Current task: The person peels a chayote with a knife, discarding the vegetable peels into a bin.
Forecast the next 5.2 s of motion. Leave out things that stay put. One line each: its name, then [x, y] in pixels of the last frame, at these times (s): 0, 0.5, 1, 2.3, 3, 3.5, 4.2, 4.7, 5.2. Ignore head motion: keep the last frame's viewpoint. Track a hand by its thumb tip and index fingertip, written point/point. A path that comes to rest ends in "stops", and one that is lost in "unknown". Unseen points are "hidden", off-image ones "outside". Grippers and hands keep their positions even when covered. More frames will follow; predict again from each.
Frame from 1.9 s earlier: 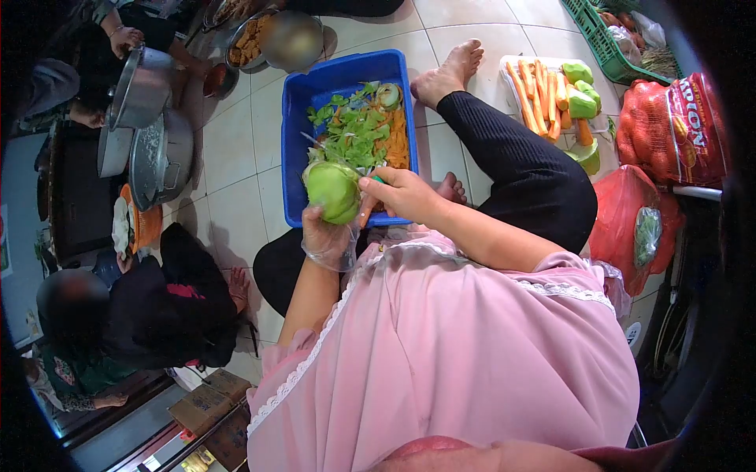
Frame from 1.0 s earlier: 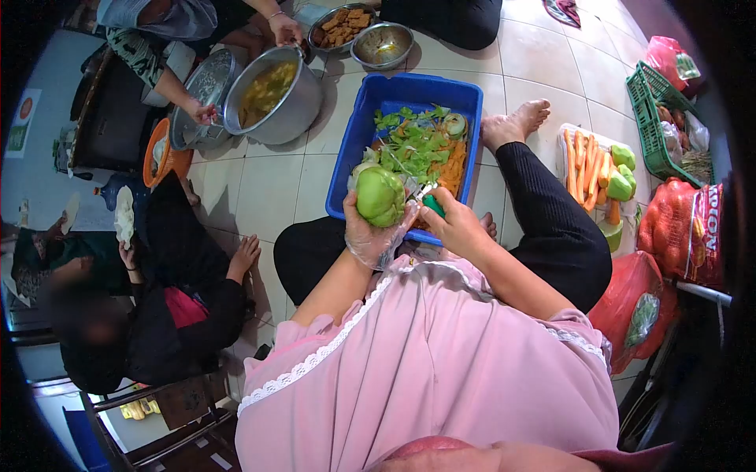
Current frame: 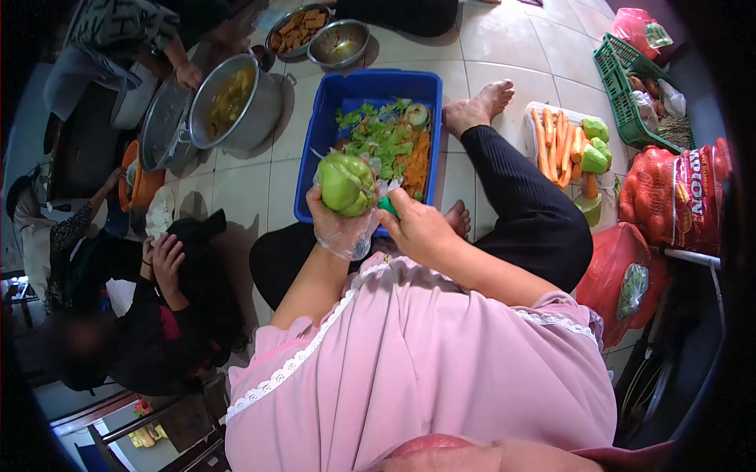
green chayote: [346, 184] [345, 184] [345, 187] [368, 188] [362, 201] [354, 192] [347, 190] stops
green-handled knife: [371, 196] [379, 193] [376, 196] [396, 168] [385, 185] [364, 211] [364, 208] [369, 201] [365, 210]
left hand: [314, 185]/[351, 161] [316, 184]/[350, 159] [315, 186]/[353, 163] [344, 174]/[382, 176] [335, 179]/[369, 177] [324, 182]/[352, 169] [315, 184]/[343, 170] [318, 185]/[342, 168] [321, 180]/[343, 171]
right hand: [379, 215]/[395, 207] [383, 213]/[400, 207] [379, 217]/[397, 208] [389, 199]/[387, 179] [391, 205]/[391, 181] [375, 225]/[390, 213] [374, 221]/[391, 212] [376, 213]/[393, 209] [374, 221]/[390, 214]

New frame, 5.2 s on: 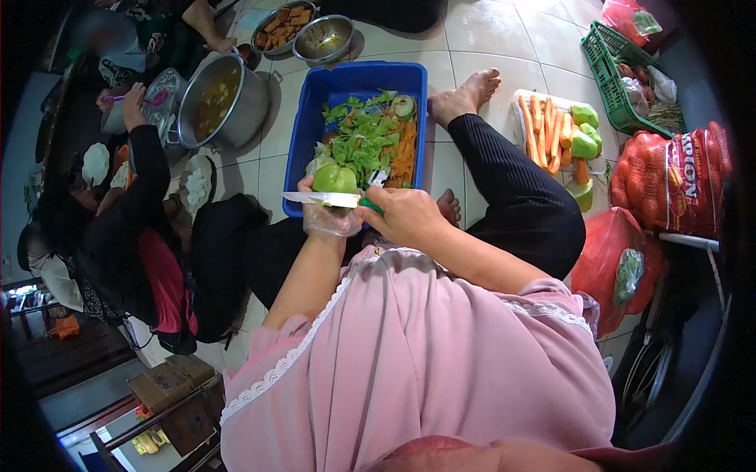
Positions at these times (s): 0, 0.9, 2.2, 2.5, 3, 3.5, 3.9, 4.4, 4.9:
green-handled knife: [351, 201] [362, 190] [368, 184] [370, 181] [369, 178] [365, 179] [360, 191] [360, 190] [366, 178]
left hand: [307, 174]/[329, 164] [302, 179]/[326, 164] [293, 183]/[324, 164] [307, 183]/[334, 165] [311, 170]/[343, 163] [317, 161]/[348, 160] [317, 168]/[343, 167] stops
right hand: [361, 211]/[377, 204] [369, 200]/[389, 199] [374, 192]/[393, 193] [375, 190]/[393, 190] [376, 185]/[392, 187] [372, 192]/[392, 191] [366, 203]/[387, 196] [366, 199]/[388, 197] [373, 186]/[392, 190]

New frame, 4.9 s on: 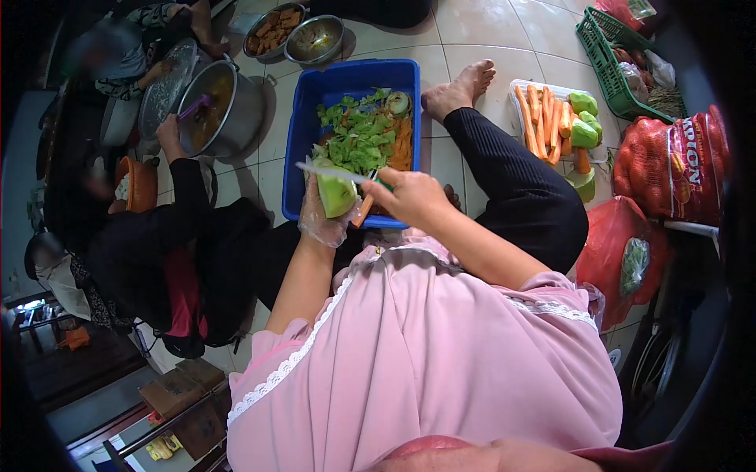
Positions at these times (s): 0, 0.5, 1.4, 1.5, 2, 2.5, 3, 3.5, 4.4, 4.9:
green chayote: [335, 191] [329, 188] [335, 187] [336, 188] [332, 190] [329, 193] [338, 196] [341, 196] [345, 203] [341, 198]
green-handled knife: [359, 178] [366, 171] [356, 189] [358, 187] [366, 171] [378, 168] [375, 168] [376, 170] [376, 175] [364, 182]
left hand: [310, 170]/[335, 167] [303, 175]/[328, 169] [313, 177]/[340, 169] [315, 178]/[344, 170] [324, 180]/[341, 169] [319, 185]/[336, 168] [328, 178]/[350, 177] [323, 169]/[350, 169] [324, 182]/[342, 174] [320, 174]/[343, 172]
right hand: [366, 186]/[387, 189] [374, 178]/[392, 185] [362, 200]/[380, 195] [364, 199]/[382, 192] [372, 182]/[392, 185] [382, 171]/[398, 177] [380, 174]/[400, 176] [379, 175]/[400, 176] [377, 181]/[397, 183] [369, 190]/[389, 190]

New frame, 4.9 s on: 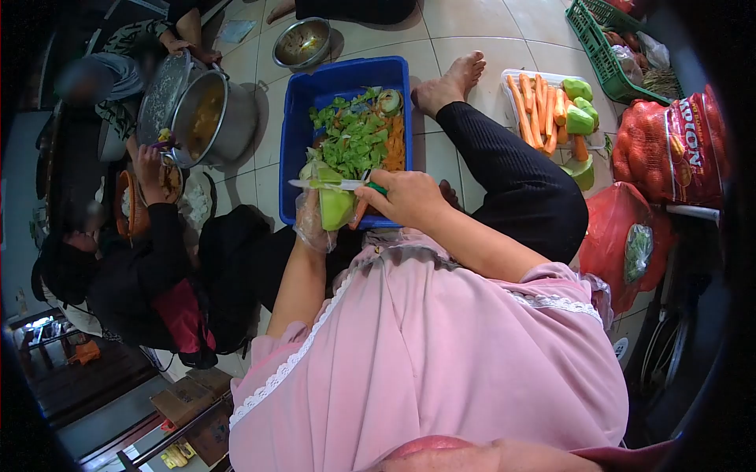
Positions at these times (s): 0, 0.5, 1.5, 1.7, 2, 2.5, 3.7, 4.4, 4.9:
green chayote: [335, 202] [336, 205] [342, 201] [337, 203] [323, 203] [321, 202] [318, 202] [319, 203] [322, 208]
green-handled knife: [356, 185] [355, 188] [371, 192] [367, 193] [389, 172] [409, 172] [369, 188] [325, 202] [339, 191]
left hand: [313, 179]/[336, 176] [311, 178]/[336, 173] [313, 190]/[346, 181] [309, 189]/[344, 181] [298, 188]/[328, 181] [297, 192]/[324, 183] [294, 196]/[319, 184] [295, 191]/[322, 186] [298, 193]/[326, 186]
right hand: [360, 193]/[382, 191] [359, 195]/[380, 194] [367, 192]/[381, 201] [369, 198]/[383, 195] [393, 183]/[406, 177] [409, 176]/[422, 176] [364, 200]/[380, 188] [327, 212]/[349, 200] [338, 199]/[361, 191]

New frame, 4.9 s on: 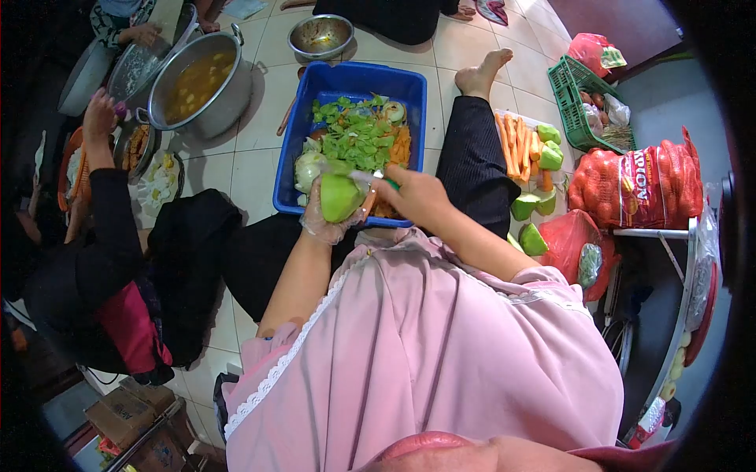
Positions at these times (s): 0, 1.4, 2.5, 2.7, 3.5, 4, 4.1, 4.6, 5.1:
green-handled knife: [372, 178] [370, 182] [384, 166] [370, 183] [384, 178] [369, 188] [379, 187] [395, 180] [374, 183]
right hand: [375, 185]/[391, 183] [370, 188]/[389, 187] [386, 173]/[404, 172] [369, 189]/[389, 186] [379, 184]/[393, 186] [371, 195]/[386, 193] [377, 193]/[394, 194] [395, 182]/[404, 188] [371, 189]/[387, 190]

